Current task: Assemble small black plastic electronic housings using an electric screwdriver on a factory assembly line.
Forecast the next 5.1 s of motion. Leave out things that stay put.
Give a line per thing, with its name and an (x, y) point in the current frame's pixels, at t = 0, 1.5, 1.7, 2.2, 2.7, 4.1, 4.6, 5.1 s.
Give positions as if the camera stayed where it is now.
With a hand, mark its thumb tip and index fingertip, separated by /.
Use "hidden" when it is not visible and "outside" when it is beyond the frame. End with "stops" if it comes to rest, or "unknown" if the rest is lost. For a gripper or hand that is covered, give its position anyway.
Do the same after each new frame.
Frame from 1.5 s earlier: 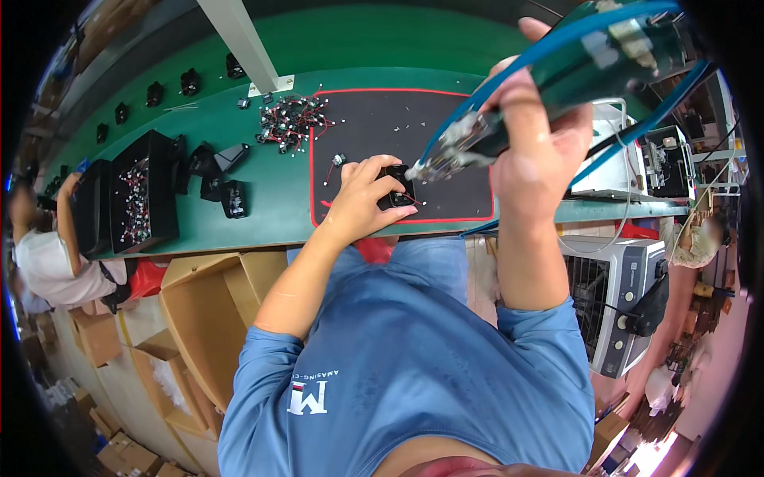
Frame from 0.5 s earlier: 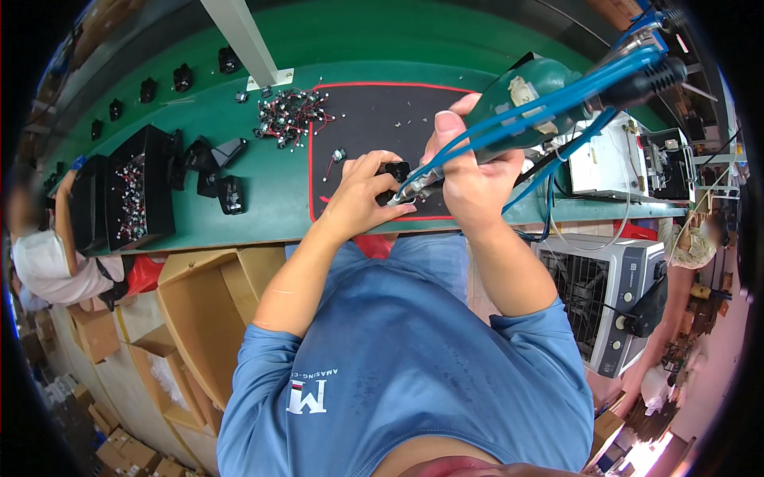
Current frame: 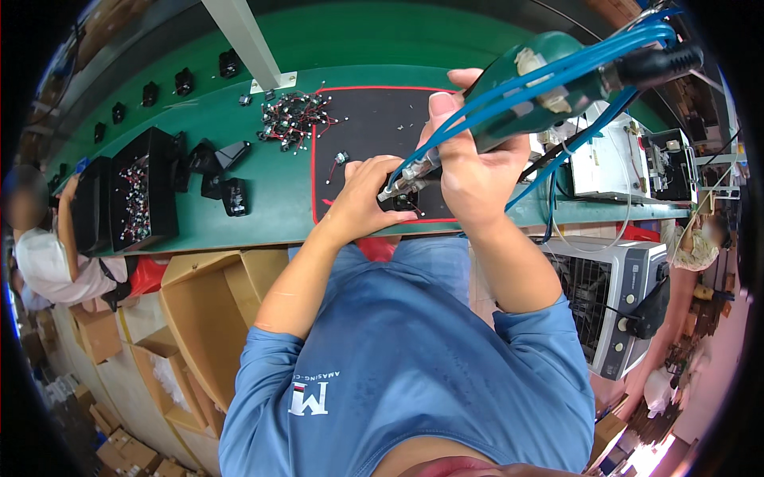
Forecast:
green electric screwdriver: (513, 101) (573, 30) stops
black plastic housing: (399, 193) (319, 42) (301, 41) stops
black plastic housing: (233, 154) (233, 154) (233, 154) (235, 157) (233, 143) (392, 206) (390, 197) (393, 196)
small component with red wire: (340, 159) (340, 159) (340, 159) (340, 159) (344, 163) (401, 197) (397, 199) (396, 200)
left hand: (411, 220)/(406, 164) (322, 61)/(317, 26) (291, 81)/(296, 51) (241, 168)/(231, 143) (236, 157)/(232, 149) (404, 218)/(399, 192) (401, 220)/(403, 168) (400, 221)/(401, 167)
right hand: (437, 99)/(453, 72) (499, 362)/(374, 385) (400, 406)/outside (369, 403)/(299, 475) (346, 171)/(342, 156) (407, 205)/(409, 199) stops

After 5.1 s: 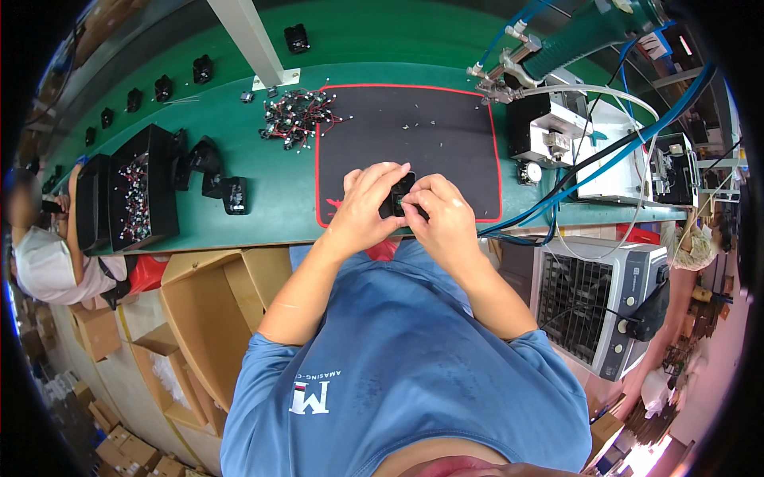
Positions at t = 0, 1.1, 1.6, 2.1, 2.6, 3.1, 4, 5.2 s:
green electric screwdriver: (579, 39) (590, 69) (530, 118) (534, 122) (536, 105) (508, 105) (616, 96) (581, 43)
black plastic housing: (398, 196) (401, 193) (398, 195) (398, 196) (398, 194) (398, 204) (398, 190) (294, 41)
left hand: (404, 221)/(407, 166) (411, 221)/(399, 194) (415, 225)/(399, 201) (414, 224)/(399, 201) (412, 222)/(399, 198) (415, 225)/(401, 179) (408, 217)/(400, 162) (202, 158)/(217, 134)
right hand: (408, 206)/(412, 203) (578, 57)/(583, 41) (481, 126)/(471, 95) (487, 125)/(474, 98) (537, 125)/(476, 84) (577, 170)/(443, 80) (713, 178)/(570, 15) (314, 132)/(306, 117)

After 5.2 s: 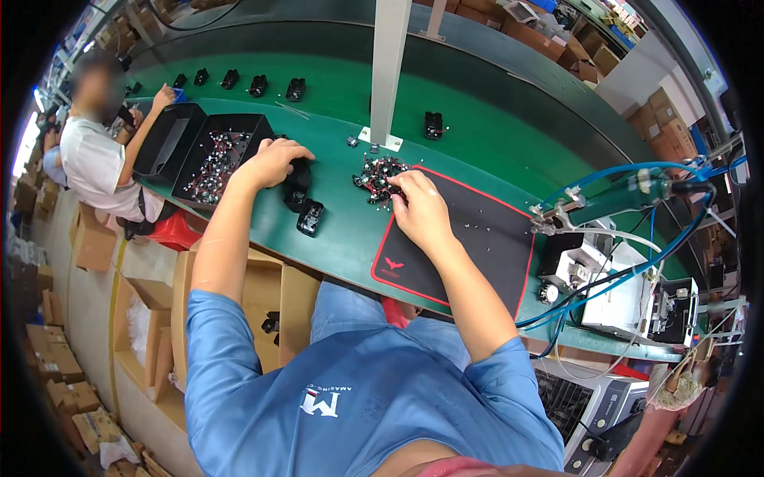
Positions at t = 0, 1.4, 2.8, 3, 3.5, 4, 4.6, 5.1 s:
black plastic housing: (296, 168) (271, 157) (388, 280) (385, 282) (412, 276) (443, 265) stops
small component with red wire: hidden hidden hidden hidden (458, 283) (465, 278) (454, 284) (441, 279)
left hand: (287, 168)/(309, 155) (274, 163)/(285, 141) (391, 274)/(393, 259) (386, 277)/(387, 260) (411, 300)/(411, 247) (440, 293)/(441, 245) (434, 297)/(437, 246) (438, 290)/(444, 245)
right hand: (394, 197)/(394, 183) (411, 192)/(405, 180) (426, 272)/(428, 259) (418, 273)/(422, 258) (456, 284)/(459, 275) (462, 285)/(468, 278) (457, 289)/(462, 285) (443, 288)/(447, 281)

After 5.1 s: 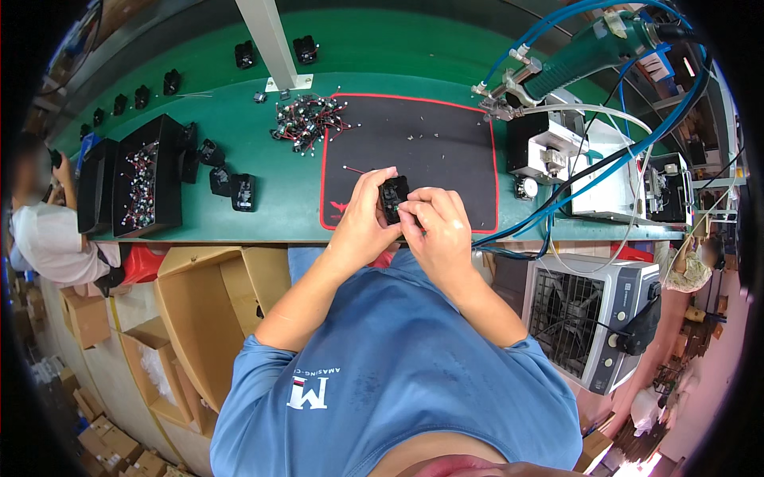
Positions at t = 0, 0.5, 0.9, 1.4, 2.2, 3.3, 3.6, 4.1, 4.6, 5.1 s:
green electric screwdriver: (575, 60) (575, 60) (584, 90) (547, 139) (540, 154) (531, 145) (519, 141) (603, 133) (568, 44) (568, 44)
black plastic housing: (394, 198) (415, 199) (418, 197) (417, 196) (418, 198) (418, 204) (416, 201) (390, 83) (331, 44) (331, 44)
left hand: (403, 218)/(392, 168) (413, 217)/(421, 175) (420, 224)/(421, 178) (425, 229)/(411, 205) (427, 229)/(413, 206) (426, 231)/(419, 186) (424, 230)/(418, 182) (395, 114)/(384, 64) (334, 88)/(344, 45) (250, 220)/(235, 176)
right hand: (406, 215)/(407, 207) (417, 214)/(418, 203) (576, 105)/(616, 93) (547, 158)/(504, 112) (556, 183)/(493, 124) (577, 191)/(476, 112) (567, 186)/(472, 111) (671, 184)/(589, 86) (466, 229)/(496, 200) (382, 188)/(382, 173)

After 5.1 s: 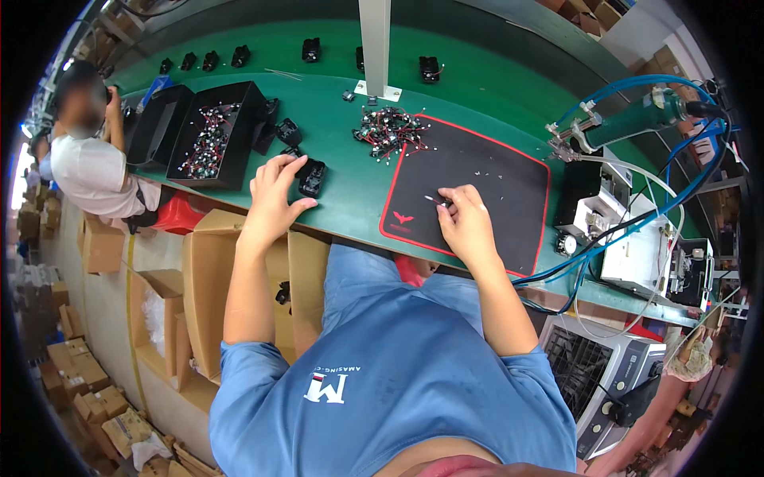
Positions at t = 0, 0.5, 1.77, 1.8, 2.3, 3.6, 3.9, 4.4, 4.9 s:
green electric screwdriver: (623, 123) (623, 123) (623, 123) (623, 123) (623, 123) (559, 180) (559, 180) (569, 164) (558, 171)
black plastic housing: (312, 178) (345, 182) (453, 215) (453, 214) (457, 219) (454, 215) (455, 214) (455, 221) (454, 223)
small component with red wire: (446, 203) (457, 226) (452, 223) (452, 222) hidden hidden hidden hidden hidden
left hand: (307, 204)/(306, 159) (353, 207)/(349, 156) (445, 234)/(466, 190) (446, 234)/(468, 191) (451, 245)/(470, 198) (458, 247)/(448, 217) (458, 248)/(455, 212) (459, 251)/(460, 201) (457, 253)/(461, 197)
right hand: (438, 210)/(441, 197) (454, 233)/(456, 218) (454, 229)/(457, 221) (453, 229)/(456, 221) (471, 235)/(474, 223) (595, 222)/(540, 149) (582, 216)/(534, 155) (620, 215)/(538, 128) (594, 214)/(524, 136)

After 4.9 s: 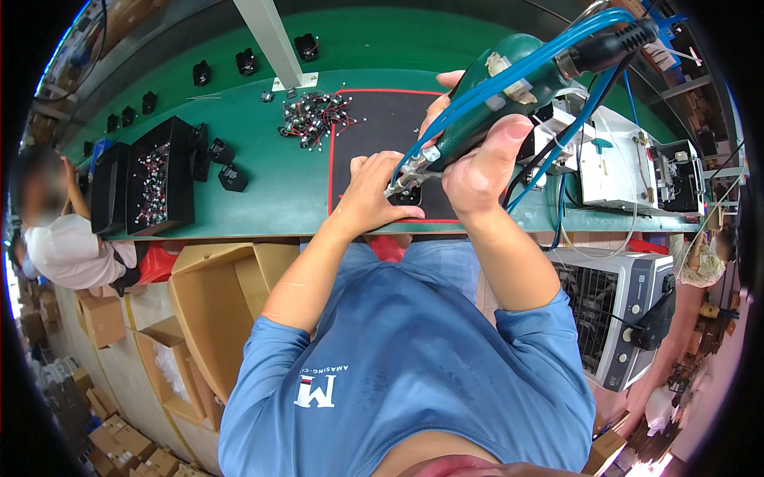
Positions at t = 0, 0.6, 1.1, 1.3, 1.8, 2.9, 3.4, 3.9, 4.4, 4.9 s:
green electric screwdriver: (487, 103) (478, 105) (622, 67) (581, 91) (593, 61) stops
black plastic housing: (405, 191) (402, 188) (395, 102) (357, 40) (325, 41) stops
black plastic housing: (221, 151) (221, 151) (221, 151) (221, 151) hidden (222, 159) (221, 163) (208, 151) (398, 177) (408, 187)
small component with red wire: hidden hidden hidden hidden hidden (413, 166) (430, 173) (431, 171) (414, 182) (411, 192)
left hand: (421, 219)/(408, 162) (419, 218)/(406, 167) (409, 134)/(387, 72) (372, 66)/(355, 29) (221, 137)/(246, 106) (221, 153)/(230, 138) (218, 185)/(232, 139) (223, 171)/(214, 129) (407, 199)/(399, 144) (415, 209)/(417, 157)
right hand: (539, 138)/(442, 78) (527, 140)/(434, 90) (682, 124)/(582, 24) (598, 121)/(553, 64) (488, 165)/(502, 130) (418, 171)/(418, 165) (425, 181)/(436, 167) (433, 173)/(434, 168) (421, 190)/(423, 183) (418, 200)/(418, 192)

